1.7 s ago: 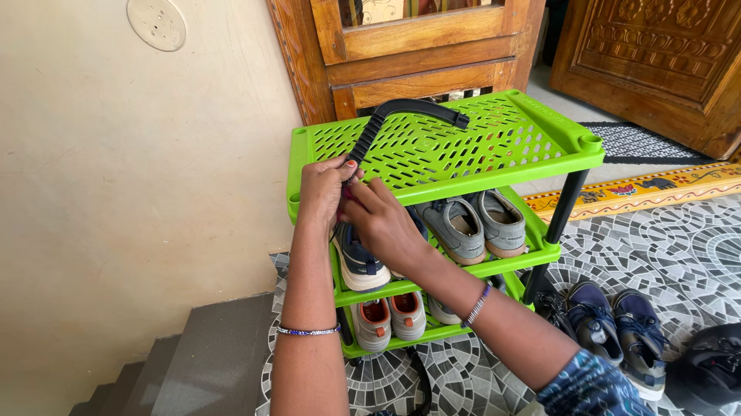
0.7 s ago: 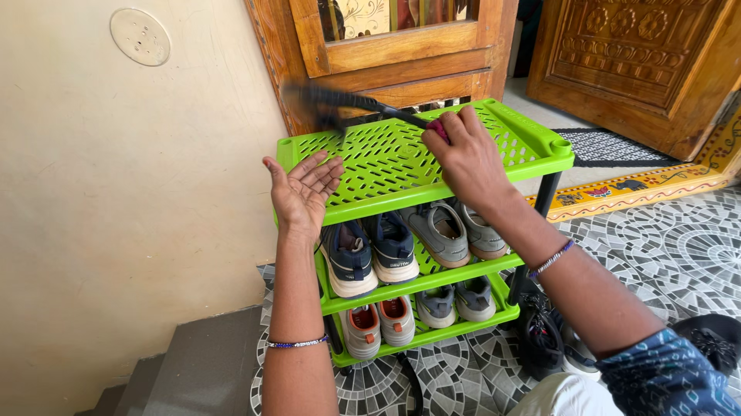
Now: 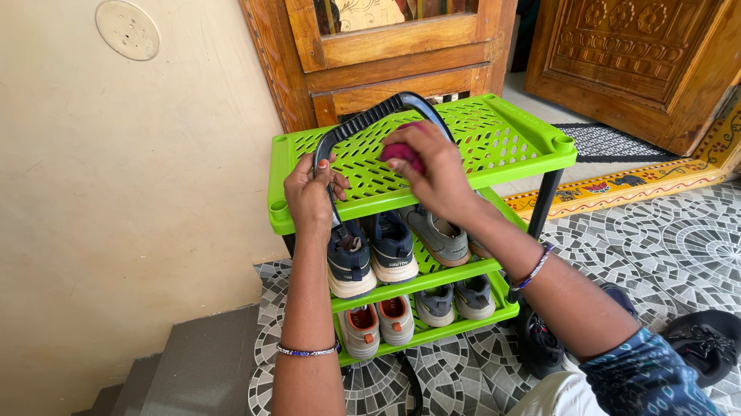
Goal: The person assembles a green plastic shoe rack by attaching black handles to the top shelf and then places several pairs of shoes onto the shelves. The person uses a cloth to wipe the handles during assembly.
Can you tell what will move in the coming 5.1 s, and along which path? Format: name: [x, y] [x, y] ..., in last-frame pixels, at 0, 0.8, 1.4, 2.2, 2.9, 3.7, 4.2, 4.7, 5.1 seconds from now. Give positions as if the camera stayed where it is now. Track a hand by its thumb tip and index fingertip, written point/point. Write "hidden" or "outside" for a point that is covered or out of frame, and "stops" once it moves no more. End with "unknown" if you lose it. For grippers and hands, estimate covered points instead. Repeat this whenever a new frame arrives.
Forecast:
black plastic U-shaped handle: [364, 120] [375, 125] [369, 127] [374, 133] [356, 131] [346, 128] [351, 136] [353, 137] [381, 135]
maroon cloth: [401, 156] [334, 185] [429, 112] [450, 124] [456, 159] [482, 138] [358, 244] [367, 259] [402, 184]
left hand: [326, 160]/[336, 160] [287, 169]/[339, 145] [332, 153]/[338, 170] [337, 153]/[346, 164] [321, 153]/[333, 178] [317, 156]/[330, 177] [322, 158]/[329, 171] [325, 160]/[330, 175] [322, 154]/[345, 180]
right hand: [394, 162]/[391, 143] [347, 213]/[333, 191] [426, 115]/[428, 97] [442, 129]/[447, 121] [452, 155]/[457, 148] [477, 135]/[481, 129] [355, 257]/[355, 242] [370, 268]/[371, 255] [400, 185]/[400, 169]

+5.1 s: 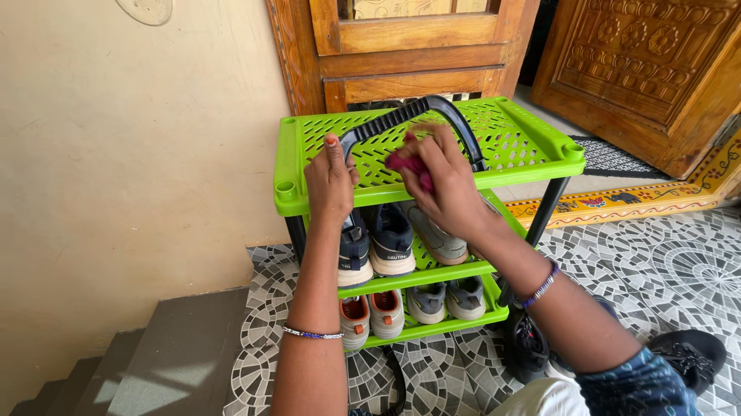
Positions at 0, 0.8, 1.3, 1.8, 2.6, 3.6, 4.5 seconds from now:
black plastic U-shaped handle: [389, 120] [384, 121] [385, 122] [391, 128] [393, 127] [234, 29] [295, 68]
maroon cloth: [410, 165] [454, 131] [417, 152] [349, 219] [421, 360] stops
left hand: [329, 135]/[350, 164] [338, 137]/[350, 166] [319, 139]/[356, 162] [323, 141]/[358, 152] [346, 140]/[357, 163] [228, 98]/[245, 124] [290, 95]/[285, 118]
right hand: [406, 170]/[407, 154] [452, 135]/[451, 124] [423, 153]/[419, 142] [353, 217]/[340, 190] [405, 340]/[395, 320] [321, 192]/[317, 179] [325, 198]/[321, 185]

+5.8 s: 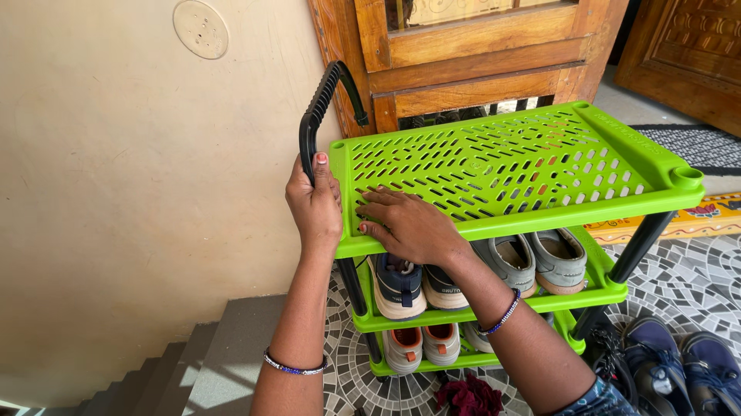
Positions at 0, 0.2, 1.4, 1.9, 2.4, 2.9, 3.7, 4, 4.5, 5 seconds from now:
black plastic U-shaped handle: [322, 97] [321, 93] [314, 117] [316, 117] [315, 117] [311, 112] [324, 113] [317, 124] [300, 105] [305, 113]
left hand: [321, 153]/[328, 169] [322, 156]/[331, 166] [328, 162]/[335, 178] [331, 161]/[338, 173] [332, 167]/[336, 184] [326, 170]/[332, 182] [388, 133]/[356, 63] [335, 166]/[284, 140] [333, 208]/[328, 203] [339, 204]/[334, 199]
right hand: [364, 227]/[362, 209] [364, 227]/[358, 206] [347, 144]/[337, 119] [329, 140]/[339, 128] [297, 116]/[326, 131] [305, 104]/[310, 121] [304, 105]/[317, 118] [306, 107]/[323, 120] [343, 120]/[313, 113] [269, 124]/[290, 92]

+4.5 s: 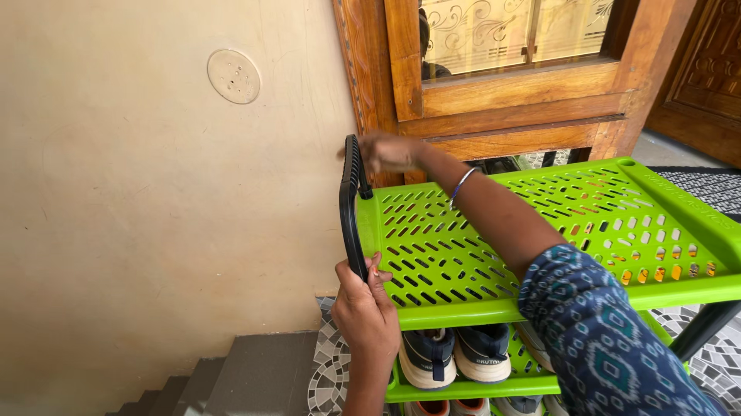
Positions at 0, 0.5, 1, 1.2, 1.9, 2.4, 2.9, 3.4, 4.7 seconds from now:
black plastic U-shaped handle: [350, 169] [355, 176] [360, 177] [361, 207] [363, 170] [370, 214] [369, 173] [370, 157] [370, 157]
left hand: [372, 267]/[367, 261] [379, 263]/[373, 256] [377, 262]/[372, 257] [379, 267]/[374, 258] [387, 270]/[373, 253] [384, 269]/[380, 257] [396, 270]/[373, 254] [407, 294]/[363, 263] outside
right hand: [375, 165]/[344, 156] [302, 170]/[321, 135] [296, 120]/[306, 125] [276, 180]/[299, 186] [244, 342]/[225, 253] [284, 238]/[293, 157] [297, 277]/[356, 251] [445, 302]/[427, 292] outside

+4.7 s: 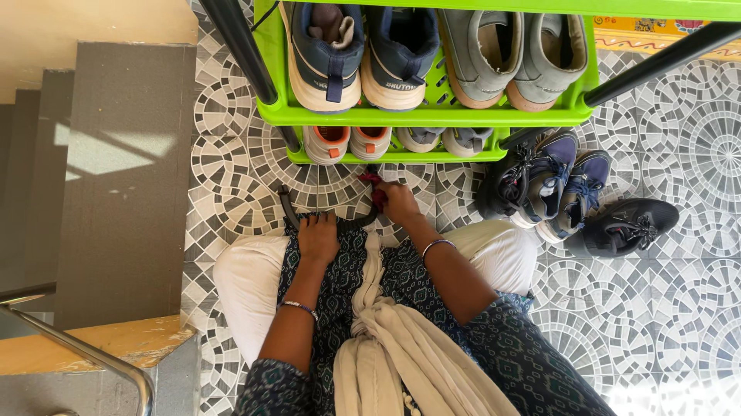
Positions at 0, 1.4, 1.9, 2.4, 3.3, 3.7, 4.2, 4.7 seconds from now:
black plastic U-shaped handle: [333, 224] hidden hidden hidden hidden hidden hidden outside
maroon cloth: [375, 191] hidden outside outside outside outside outside outside
left hand: [333, 242]/[330, 220] outside outside outside outside outside outside outside

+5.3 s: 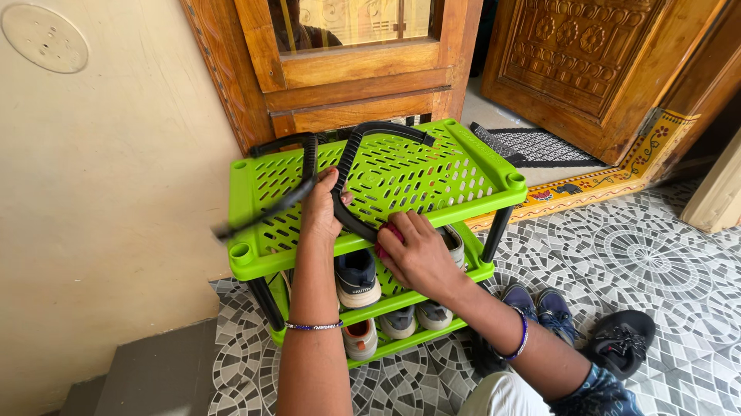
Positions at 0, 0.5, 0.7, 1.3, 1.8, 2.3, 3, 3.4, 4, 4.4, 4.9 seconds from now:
black plastic U-shaped handle: [309, 162] [309, 162] [309, 162] [309, 162] [309, 162] [309, 162] [309, 162] [309, 162] [309, 162] [309, 162] [378, 197]
black plastic U-shaped handle: [346, 159] [380, 121] [386, 110] [401, 125] [402, 132] [387, 133] [383, 130] [398, 131] [385, 131] [228, 120] [215, 127]
maroon cloth: [388, 239] [482, 213] [504, 175] [365, 134] [348, 138] [448, 146] [455, 180] [382, 176] [351, 221] [337, 223] [364, 218]
left hand: [333, 171]/[334, 171] [353, 171]/[335, 145] [343, 157]/[344, 149] [316, 158]/[343, 159] [310, 162]/[344, 161] [332, 160]/[345, 173] [327, 158]/[340, 176] [312, 159]/[351, 168] [328, 164]/[338, 170] [246, 198]/[269, 194] [247, 196]/[272, 192]
right hand: [382, 257]/[384, 238] [458, 208]/[470, 203] [492, 163]/[495, 170] [374, 143]/[371, 122] [346, 165]/[343, 151] [447, 155]/[452, 145] [462, 186]/[456, 171] [397, 191]/[380, 171] [363, 222]/[351, 223] [328, 208]/[288, 183] [343, 206]/[349, 196]

